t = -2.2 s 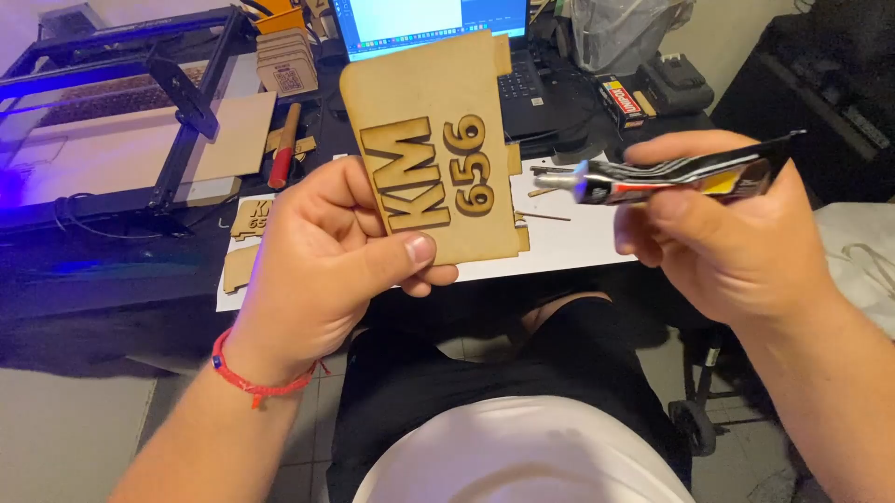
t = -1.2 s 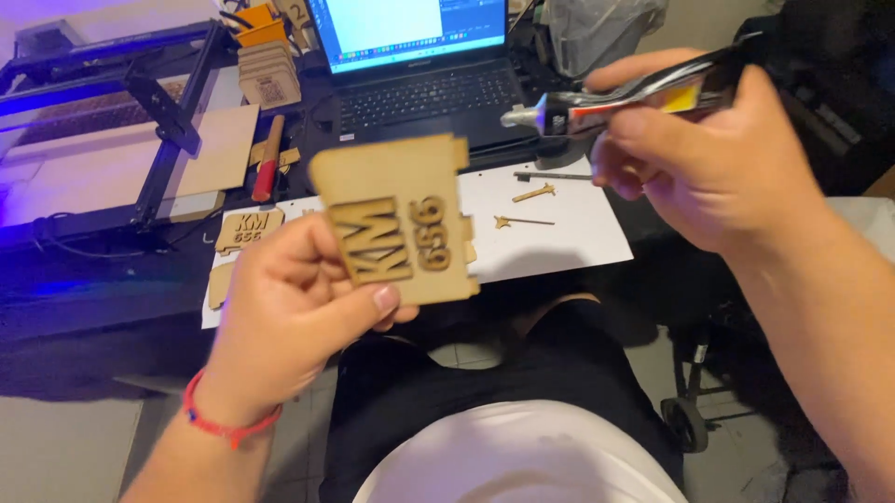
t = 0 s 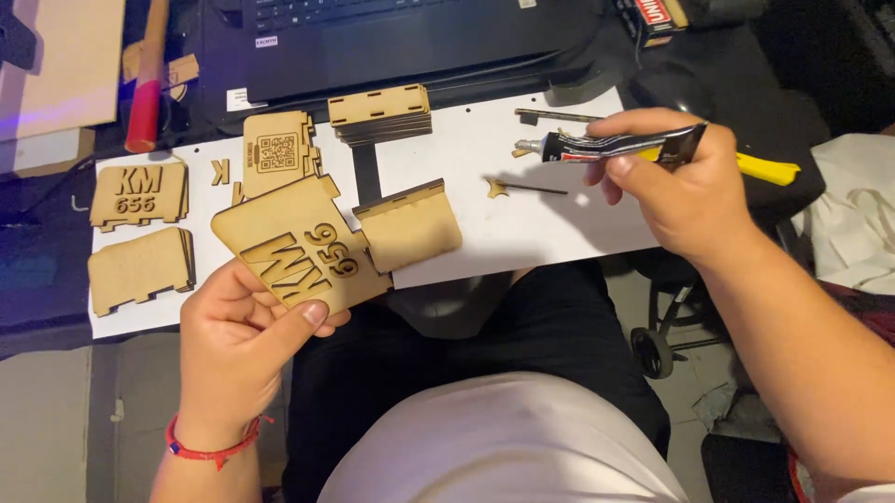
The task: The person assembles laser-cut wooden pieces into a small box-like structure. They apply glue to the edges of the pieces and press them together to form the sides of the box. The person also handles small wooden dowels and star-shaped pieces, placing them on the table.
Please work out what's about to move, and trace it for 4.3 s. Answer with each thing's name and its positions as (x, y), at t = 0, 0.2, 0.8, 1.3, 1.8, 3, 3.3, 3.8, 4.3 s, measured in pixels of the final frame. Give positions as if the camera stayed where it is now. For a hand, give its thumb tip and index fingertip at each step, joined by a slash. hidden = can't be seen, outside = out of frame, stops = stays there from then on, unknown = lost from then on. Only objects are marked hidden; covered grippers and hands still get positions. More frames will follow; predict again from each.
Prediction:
wooden panel with raised KM 656 lettering: (302, 251) (300, 226) (280, 216) (279, 228) (300, 227) (305, 239) (312, 238) (348, 212) (329, 223)
black glue tube: (615, 145) (610, 124) outside (619, 57) (612, 119) (598, 137) (598, 151) (586, 176) (573, 189)
left hand: (318, 308)/(300, 290) (315, 279)/(299, 266) (299, 264)/(286, 253) (298, 279)/(282, 271) (316, 277)/(302, 268) (318, 285)/(282, 319) (327, 284)/(307, 295) (340, 261)/(330, 254) (329, 273)/(311, 264)
right hand: (607, 157)/(595, 132) (605, 135)/(599, 113) outside (621, 89)/(652, 29) (598, 141)/(602, 135) (593, 155)/(618, 194) (592, 146)/(593, 169) (574, 190)/(579, 182) (578, 180)/(564, 166)

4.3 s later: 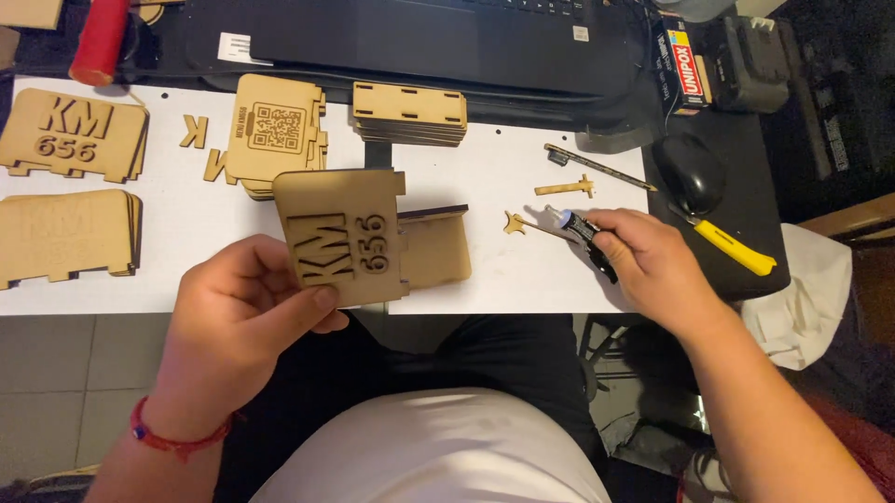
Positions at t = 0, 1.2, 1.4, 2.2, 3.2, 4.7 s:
wooden panel with raised KM 656 lettering: (341, 238) (394, 225) (427, 241) (507, 247) (610, 208) (522, 242)
L-shaped wooden base with QR side panel: (434, 247) (434, 247) (434, 247) (434, 247) (434, 256) (426, 217)
left hand: (332, 297)/(311, 282) (329, 265)/(333, 245) (363, 256)/(378, 238) (455, 241)/(461, 243) (446, 223)/(445, 205) (365, 259)/(378, 183)
right hand: (600, 237)/(586, 218) (589, 255)/(592, 231) (613, 244)/(624, 212) (546, 249)/(552, 187) (644, 214)/(655, 195) (555, 241)/(554, 222)

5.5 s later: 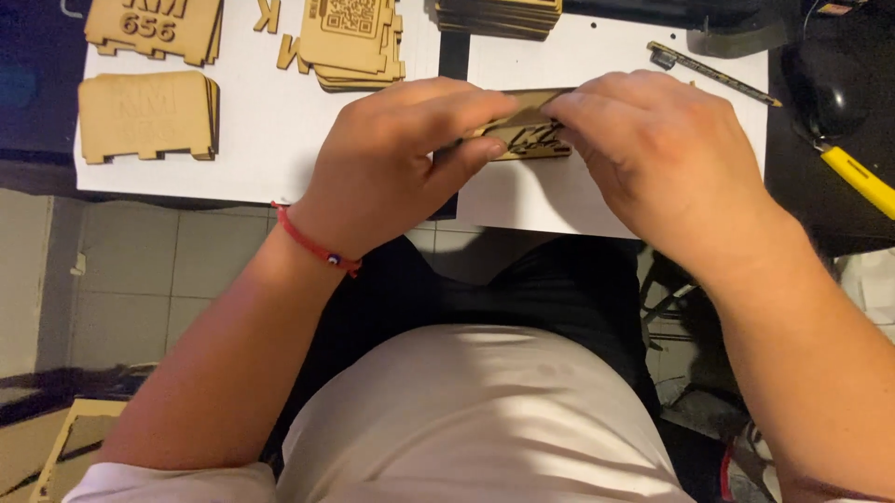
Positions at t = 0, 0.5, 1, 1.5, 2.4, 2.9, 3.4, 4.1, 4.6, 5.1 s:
L-shaped wooden base with QR side panel: (529, 103) (546, 100) stops
left hand: (498, 145)/(510, 102) (489, 128)/(502, 111) (482, 128)/(509, 106) (487, 126)/(510, 110) (480, 129)/(506, 112) (477, 134)/(505, 111) (478, 129)/(506, 112) (477, 127)/(497, 122) (474, 130)/(498, 116) (469, 133)/(503, 115)
right hand: (576, 126)/(554, 109) (625, 108)/(615, 93) (617, 112)/(606, 104) (619, 110)/(607, 102) (620, 113)/(605, 103) (618, 117)/(603, 107) (616, 116)/(602, 109) (617, 120)/(604, 115) (619, 125)/(606, 113) (603, 116)/(605, 124)

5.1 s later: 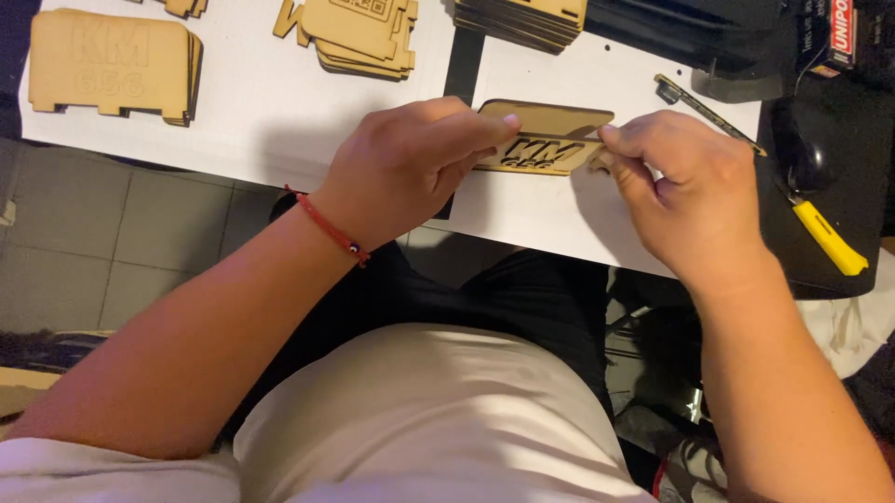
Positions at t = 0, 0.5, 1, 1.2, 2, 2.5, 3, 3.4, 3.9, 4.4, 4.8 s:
wooden panel with raised KM 656 lettering: (540, 154) (541, 150) (542, 142) (524, 118) (592, 132) (553, 132) (566, 134) (579, 126) (588, 128) stops
L-shaped wooden base with QR side panel: (551, 119) (555, 116) (559, 102) (541, 65) (580, 114) (560, 105) (544, 97) (561, 66) (568, 110) (582, 103) (613, 115)
left hand: (471, 138)/(510, 127) (482, 137)/(515, 130) (508, 118)/(518, 116) (480, 83)/(495, 76) (535, 185)/(557, 162) (532, 196)/(554, 170) (479, 167)/(505, 118) (526, 141)/(551, 99) (561, 142)/(594, 73) (576, 128)/(599, 67) (590, 215)/(645, 57)
right hand: (606, 142)/(607, 150) (609, 145)/(604, 137) (617, 140)/(614, 118) (628, 159)/(618, 145) (629, 239)/(622, 219) (519, 36)/(492, 33) (616, 155)/(635, 92) (616, 139)/(634, 72) (559, 165)/(597, 73) (565, 160)/(604, 70) (716, 203)/(759, 143)

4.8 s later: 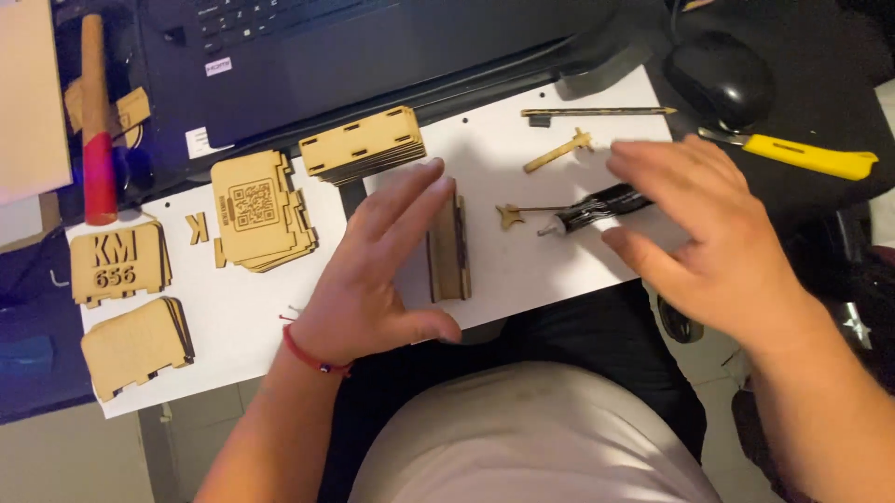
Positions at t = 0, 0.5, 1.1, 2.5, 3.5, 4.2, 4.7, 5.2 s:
wooden panel with raised KM 656 lettering: (460, 242) (460, 242) (460, 242) (460, 242) (429, 243) (431, 269) (431, 269) (453, 254)
L-shaped wooden base with QR side panel: (443, 249) (443, 249) (443, 249) (443, 249) (407, 247) (398, 265) (428, 296) (432, 280)
left hand: (460, 338)/(446, 185) (479, 320)/(444, 162) (501, 250)/(447, 149) (403, 250)/(395, 198) (411, 257)/(404, 199) (388, 277)/(393, 207) (451, 329)/(453, 249) (452, 316)/(448, 245)
right hand: (613, 232)/(614, 169) (663, 261)/(657, 216) (648, 294)/(641, 257) (518, 317)/(499, 245) (437, 283)/(411, 197) (466, 266)/(440, 150) (627, 180)/(612, 151) (576, 151)/(578, 144)

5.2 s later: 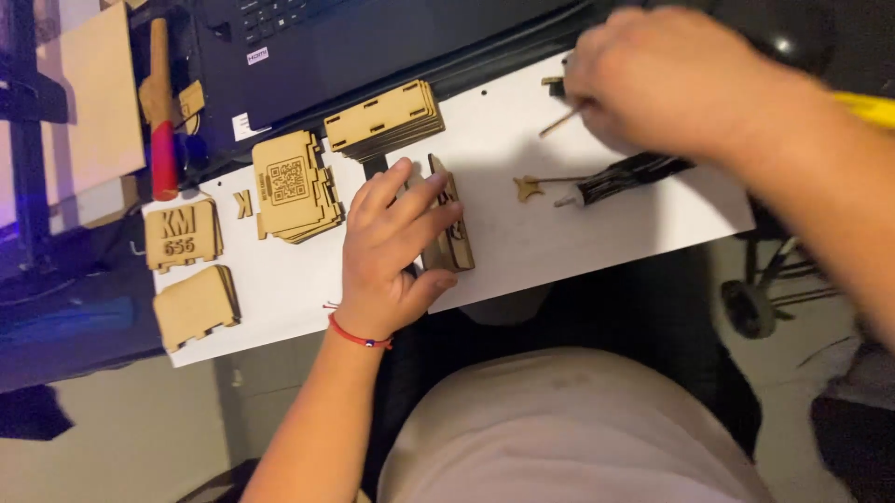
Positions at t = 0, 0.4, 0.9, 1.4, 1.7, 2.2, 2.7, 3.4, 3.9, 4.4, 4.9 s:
wooden panel with raised KM 656 lettering: (453, 217) (471, 210) (473, 215) (473, 219) (473, 217) (474, 219) (477, 223) (473, 224) (470, 206) stops
small flat cross-shaped wooden stick: (564, 120) (473, 119) (442, 154) (443, 160) (444, 168) (445, 179) (444, 192) (454, 214) (487, 217) (525, 220) (571, 225)
left hand: (450, 277)/(455, 211) (461, 263)/(446, 204) (463, 265)/(447, 207) (463, 266)/(447, 211) (463, 265)/(447, 210) (462, 261)/(447, 207) (465, 261)/(450, 204) (465, 258)/(448, 200) (465, 259)/(448, 200) (466, 261)/(451, 201) (481, 266)/(454, 188)
right hand: (595, 113)/(600, 106) (498, 129)/(502, 137) (489, 151)/(476, 175) (509, 159)/(478, 177) (508, 157)/(479, 183) (509, 173)/(484, 192) (503, 187)/(484, 208) (517, 212)/(510, 233) (514, 233)/(511, 251) (514, 248)/(519, 265) (561, 241)/(548, 230)

